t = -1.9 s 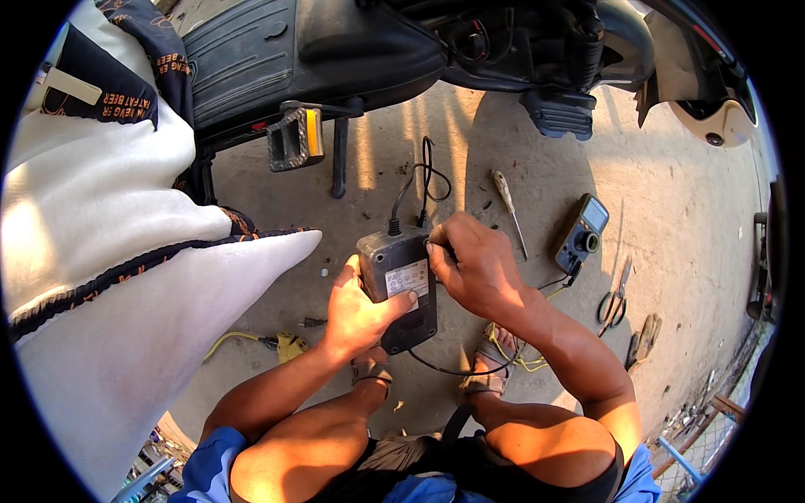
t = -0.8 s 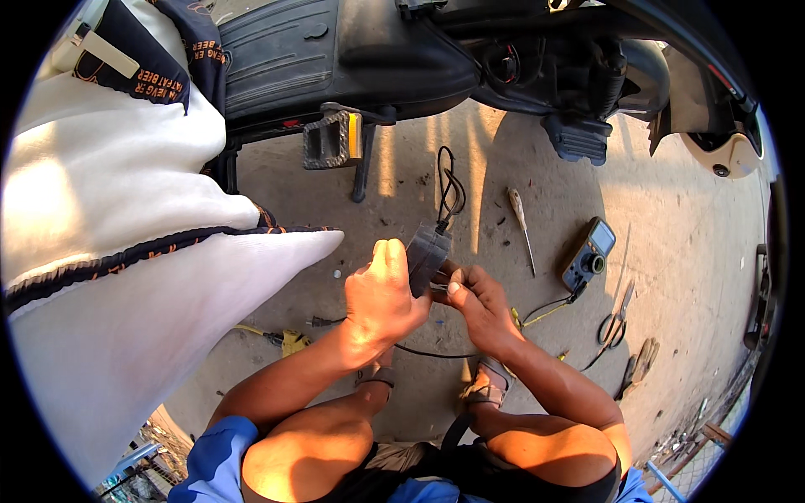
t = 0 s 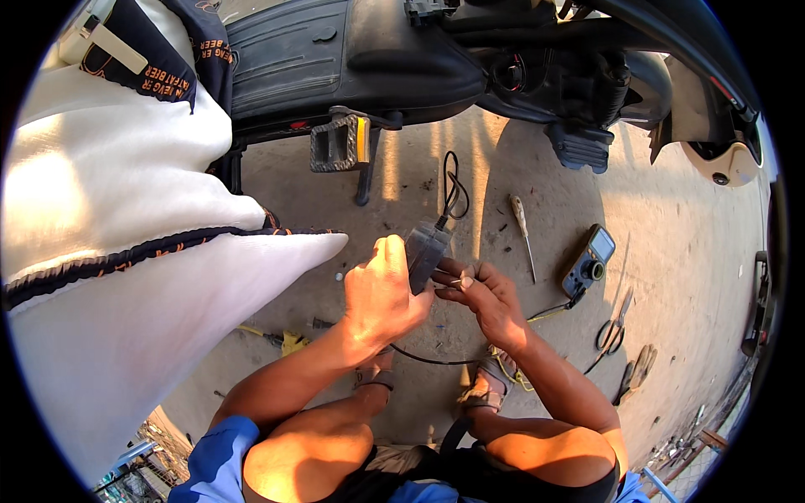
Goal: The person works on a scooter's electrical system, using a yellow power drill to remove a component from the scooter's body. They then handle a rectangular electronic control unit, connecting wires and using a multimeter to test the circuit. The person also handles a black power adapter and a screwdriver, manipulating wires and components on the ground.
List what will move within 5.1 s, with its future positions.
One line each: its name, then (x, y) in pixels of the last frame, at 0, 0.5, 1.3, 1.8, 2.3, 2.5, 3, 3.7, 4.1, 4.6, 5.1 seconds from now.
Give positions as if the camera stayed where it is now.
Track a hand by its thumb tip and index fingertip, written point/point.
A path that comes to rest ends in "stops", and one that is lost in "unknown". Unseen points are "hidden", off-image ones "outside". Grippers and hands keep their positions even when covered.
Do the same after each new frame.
black power adapter: (424, 258) (418, 285) (422, 295) (419, 295) (418, 290) (416, 287) (418, 284) (419, 289) (418, 289) (418, 290) (410, 289)
small metal screw: (458, 284) (464, 258) hidden hidden hidden hidden hidden hidden hidden hidden hidden
left hand: (421, 284)/(400, 260) (426, 284)/(415, 254) (441, 291)/(422, 261) (443, 295)/(424, 264) (446, 293)/(415, 272) (443, 290)/(411, 269) (443, 292)/(412, 272) (445, 293)/(414, 273) (443, 293)/(413, 274) (445, 296)/(412, 276) (439, 293)/(410, 275)
right hand: (464, 277)/(450, 274) (473, 260)/(474, 255) (437, 263)/(445, 254) (432, 264)/(441, 255) (435, 267)/(443, 257) (438, 269)/(447, 263) (439, 263)/(451, 263) (436, 268)/(449, 265) (438, 269)/(451, 266) (436, 270)/(448, 265) (433, 270)/(441, 270)

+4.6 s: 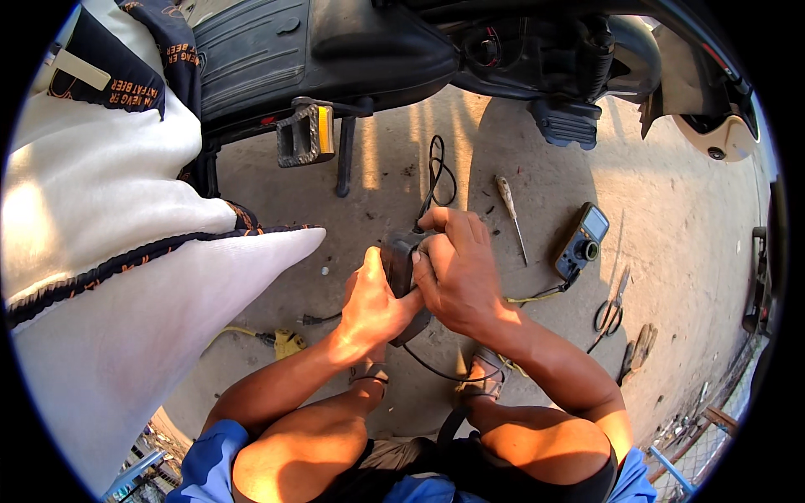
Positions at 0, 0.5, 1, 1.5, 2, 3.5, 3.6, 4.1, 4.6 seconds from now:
black power adapter: (402, 280) (394, 280) (363, 274) (362, 282) (370, 277) (387, 257) stops
left hand: (431, 285)/(395, 266) (425, 283)/(394, 265) (370, 269)/(354, 241) (364, 276)/(356, 246) (373, 275)/(361, 240) (395, 251)/(386, 235) (397, 251)/(386, 235) (394, 251)/(384, 237) (390, 253)/(383, 241)
right hand: (419, 259)/(430, 253) (415, 260)/(424, 259) (469, 250)/(469, 247) (427, 292)/(432, 288) (427, 295)/(430, 289) (398, 322)/(403, 318) stops

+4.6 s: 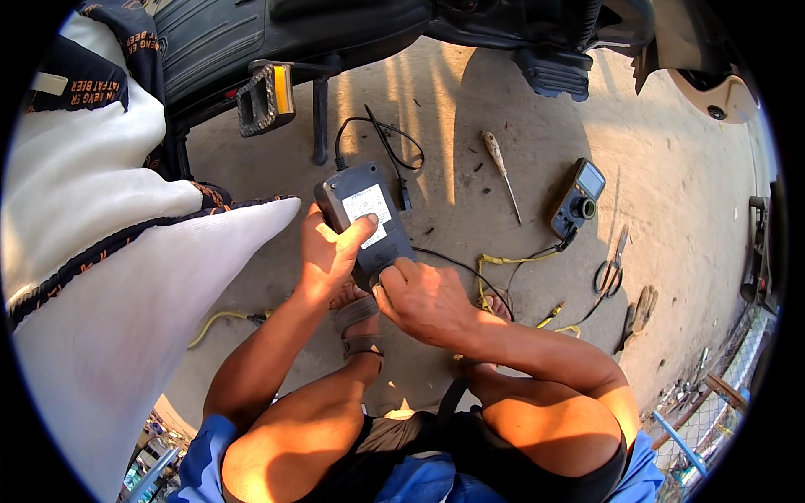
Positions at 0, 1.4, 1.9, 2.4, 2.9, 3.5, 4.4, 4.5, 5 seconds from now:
black power adapter: (366, 223) (364, 227) (363, 229) (365, 230) (369, 238) (367, 236) (381, 237) stops
screwdriver with cream handle: (503, 171) (503, 171) (503, 171) (503, 171) (504, 172) (509, 175) (473, 193) (469, 192) (464, 192)
left hand: (371, 219)/(363, 206) (369, 221)/(356, 210) (368, 227)/(358, 212) (369, 225)/(357, 212) (373, 235)/(360, 210) (373, 232)/(359, 208) (388, 233)/(370, 204) stops
right hand: (379, 289)/(397, 289) (379, 295)/(393, 291) (376, 300)/(391, 295) (374, 293)/(397, 289) (489, 152)/(502, 141) (530, 152)/(538, 145) (508, 199)/(535, 176) (502, 200)/(531, 177) (497, 198)/(524, 177)

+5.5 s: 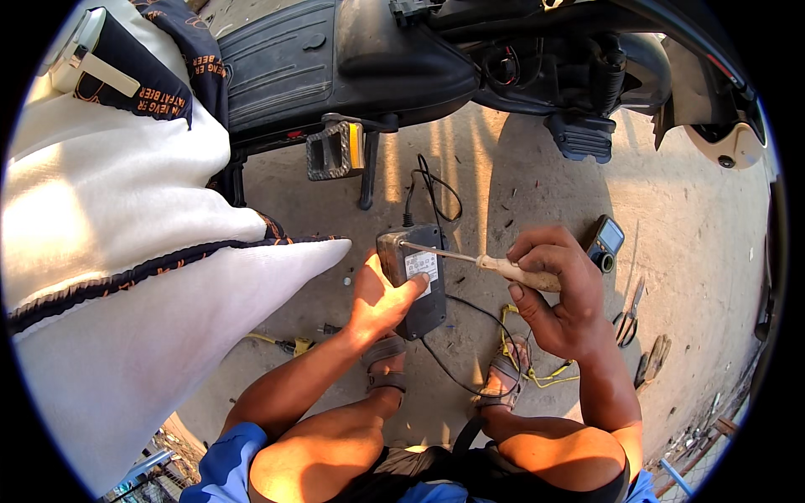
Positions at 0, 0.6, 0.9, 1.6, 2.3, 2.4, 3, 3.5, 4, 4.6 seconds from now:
left hand: (425, 278)/(411, 255) (422, 277)/(406, 255) (419, 277)/(403, 256) (417, 276)/(396, 258) (415, 275)/(394, 259) (416, 275)/(393, 258) (415, 274)/(391, 259) (415, 274)/(393, 256) (415, 273)/(392, 255) (412, 272)/(387, 258)
right hand: (508, 287)/(526, 256) (517, 280)/(531, 231) (517, 278)/(530, 237) (525, 272)/(530, 243) (518, 276)/(530, 243) (520, 281)/(528, 248) stops

